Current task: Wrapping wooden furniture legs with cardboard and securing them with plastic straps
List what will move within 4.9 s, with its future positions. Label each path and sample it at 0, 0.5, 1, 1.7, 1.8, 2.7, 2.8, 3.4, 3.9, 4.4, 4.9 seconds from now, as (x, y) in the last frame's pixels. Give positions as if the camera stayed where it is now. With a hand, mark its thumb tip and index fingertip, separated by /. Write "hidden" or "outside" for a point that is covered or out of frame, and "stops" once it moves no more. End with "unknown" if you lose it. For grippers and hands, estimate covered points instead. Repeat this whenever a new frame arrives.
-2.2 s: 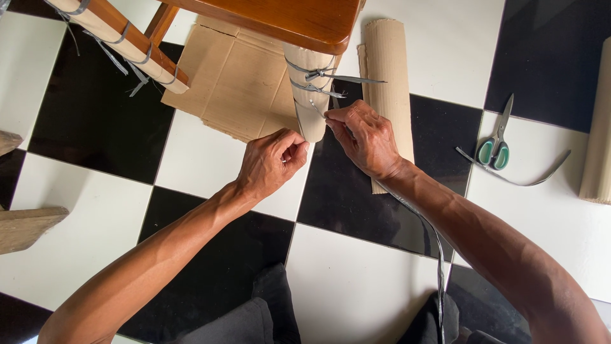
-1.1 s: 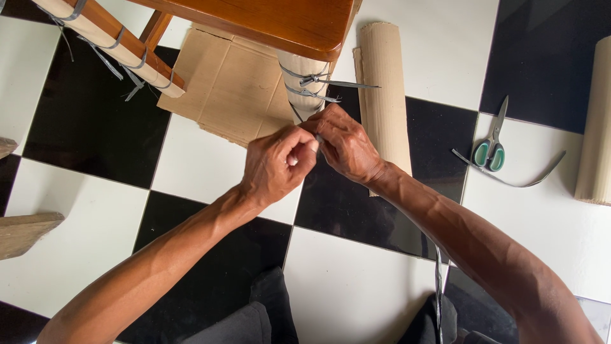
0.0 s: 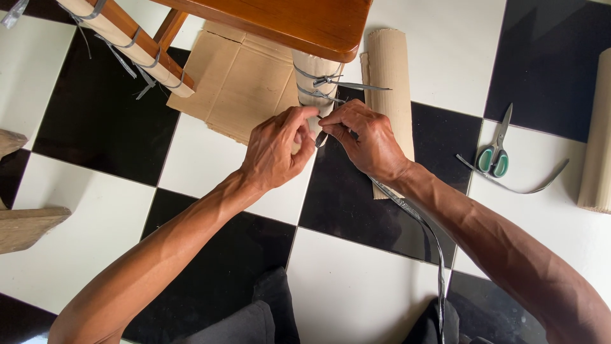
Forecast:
short grey plastic strap: (319, 122) (320, 116) (318, 118) (316, 118) (315, 116) (322, 117) (322, 115) (315, 111) (325, 107) stops
left hand: (313, 131)/(317, 119) (320, 116)/(311, 137) (325, 121)/(323, 128) (303, 116)/(305, 124) (297, 112)/(304, 117) (356, 208)/(352, 211) (338, 308)/(368, 308) (313, 138)/(296, 136) (298, 109)/(314, 107) (301, 102)/(309, 124) (319, 119)/(315, 116)
right hand: (326, 125)/(324, 125) (326, 121)/(330, 124) (325, 127)/(331, 132) (336, 119)/(346, 126) (339, 118)/(348, 124) (356, 117)/(360, 120) (351, 121)/(347, 127) (349, 97)/(336, 107) (361, 96)/(349, 102) (354, 82)/(349, 95) (334, 102)/(338, 106)

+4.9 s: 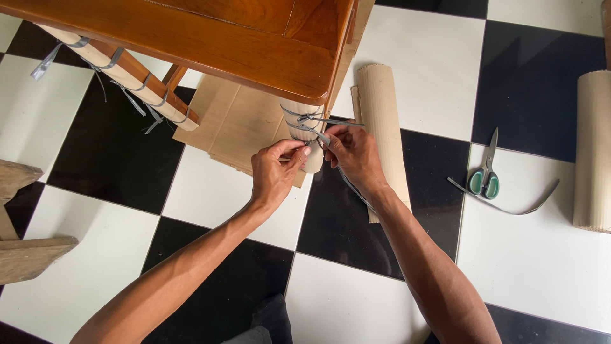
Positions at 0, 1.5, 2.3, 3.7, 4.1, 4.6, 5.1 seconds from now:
left hand: (310, 150)/(307, 147) (315, 146)/(313, 145) (316, 151)/(312, 148) (313, 150)/(311, 144) (311, 152)/(310, 147) (301, 147)/(299, 142) (295, 146)/(292, 144)
right hand: (324, 135)/(328, 138) (317, 143)/(317, 152) (317, 142)/(315, 148) (320, 144)/(324, 149) (319, 142)/(322, 149) (327, 142)/(329, 147) (329, 142)/(327, 149)

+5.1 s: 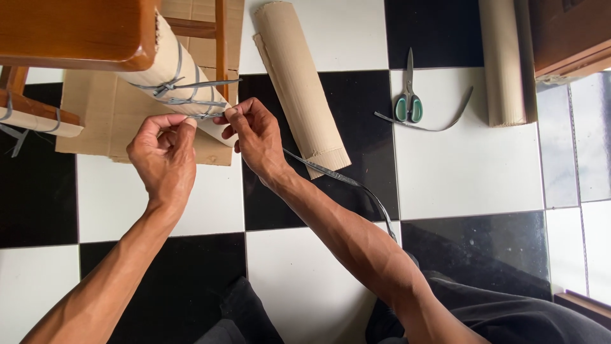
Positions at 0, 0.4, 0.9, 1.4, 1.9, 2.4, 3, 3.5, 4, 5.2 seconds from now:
short grey plastic strap: (206, 117) (206, 109) (211, 113) (216, 109) (222, 114) stops
short grey plastic strap: (434, 130) (434, 130) (434, 130) (434, 130) (434, 130) (434, 130) (434, 130) (462, 130) (448, 135) (268, 135)
left hand: (192, 122)/(187, 121) (191, 117)/(180, 113) (205, 118)/(213, 114) (202, 113)/(212, 110) (212, 153)/(196, 132) (231, 131)/(200, 107) (230, 132)/(202, 107) (237, 137)/(204, 115) (240, 134)/(211, 110) (216, 126)/(199, 83)
right hand: (228, 108)/(230, 117) (227, 107)/(227, 115) (219, 117)/(221, 117) (227, 115)/(228, 120) (308, 143)/(322, 113) (415, 108)/(414, 97) (404, 136)/(405, 119) (414, 129)/(419, 125) (427, 140)/(432, 134) (248, 101)/(245, 105)

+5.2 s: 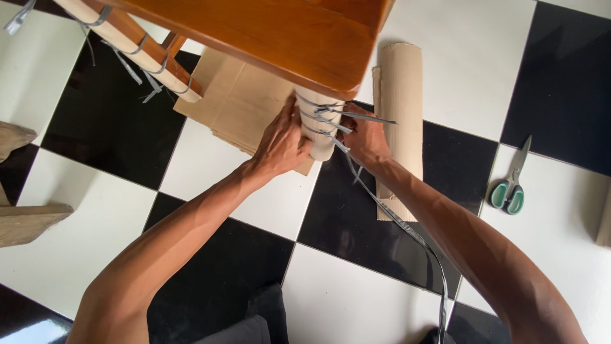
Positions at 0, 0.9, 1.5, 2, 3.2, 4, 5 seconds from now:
short grey plastic strap: (351, 164) (333, 151) (319, 157) (312, 150) (318, 149) (322, 133) (326, 136)
left hand: (304, 139)/(305, 98) (305, 148)/(295, 157) (309, 169)/(305, 174) (319, 169)/(310, 177) (318, 144)/(317, 153) (304, 142)/(308, 146) (318, 141)/(315, 144)
right hand: (339, 126)/(336, 129) (346, 158)/(337, 151) (330, 154)/(329, 154) (313, 160)/(305, 153) (325, 157)/(319, 154) (357, 124)/(348, 133) (337, 142)/(338, 142)

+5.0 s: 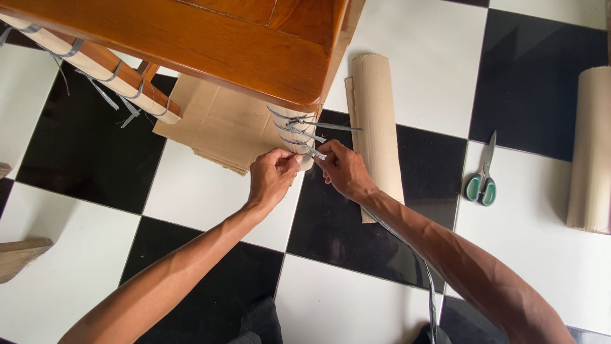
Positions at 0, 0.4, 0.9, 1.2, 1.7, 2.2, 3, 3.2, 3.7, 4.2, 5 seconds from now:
left hand: (300, 158)/(297, 161) (305, 161)/(303, 163) (303, 158)/(304, 160) (302, 161)/(300, 163) (300, 161)/(298, 161) (299, 164)/(299, 158) (297, 161)/(295, 159) (299, 162)/(298, 158) (303, 158)/(306, 157) (288, 153)/(293, 148) (292, 172)/(295, 163)
right hand: (318, 158)/(320, 157) (318, 159)/(311, 169) (307, 171)/(301, 179) (307, 165)/(306, 170) (307, 163)/(302, 167) (306, 160)/(306, 169) (320, 153)/(315, 162) (321, 159)/(316, 167) (320, 161)/(316, 169) (322, 165)/(319, 174) (380, 186)/(383, 182)

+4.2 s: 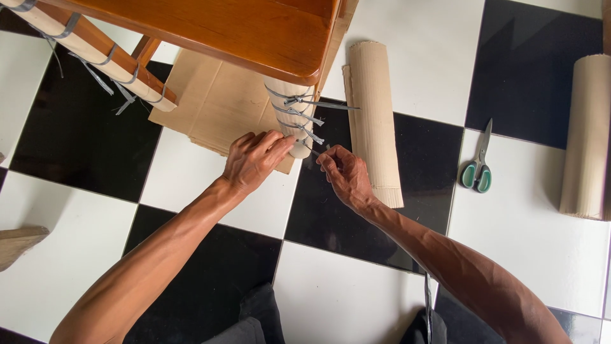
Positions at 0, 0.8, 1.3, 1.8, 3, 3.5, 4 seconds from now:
long grey plastic strap: (427, 289) (427, 289) (427, 289) (427, 289) (365, 214) (375, 245) (379, 287)
left hand: (288, 143)/(292, 139) (292, 163)/(294, 154) (399, 285)/(409, 290) (335, 222)/(335, 210) (272, 156)/(268, 166) (282, 171)/(285, 186) (294, 185)/(298, 192)
right hand: (322, 155)/(318, 165) (379, 176)/(381, 173) (457, 181)/(457, 177) (445, 185)/(444, 183) (309, 141)/(299, 139) (326, 160)/(322, 166) (322, 180)/(321, 178)

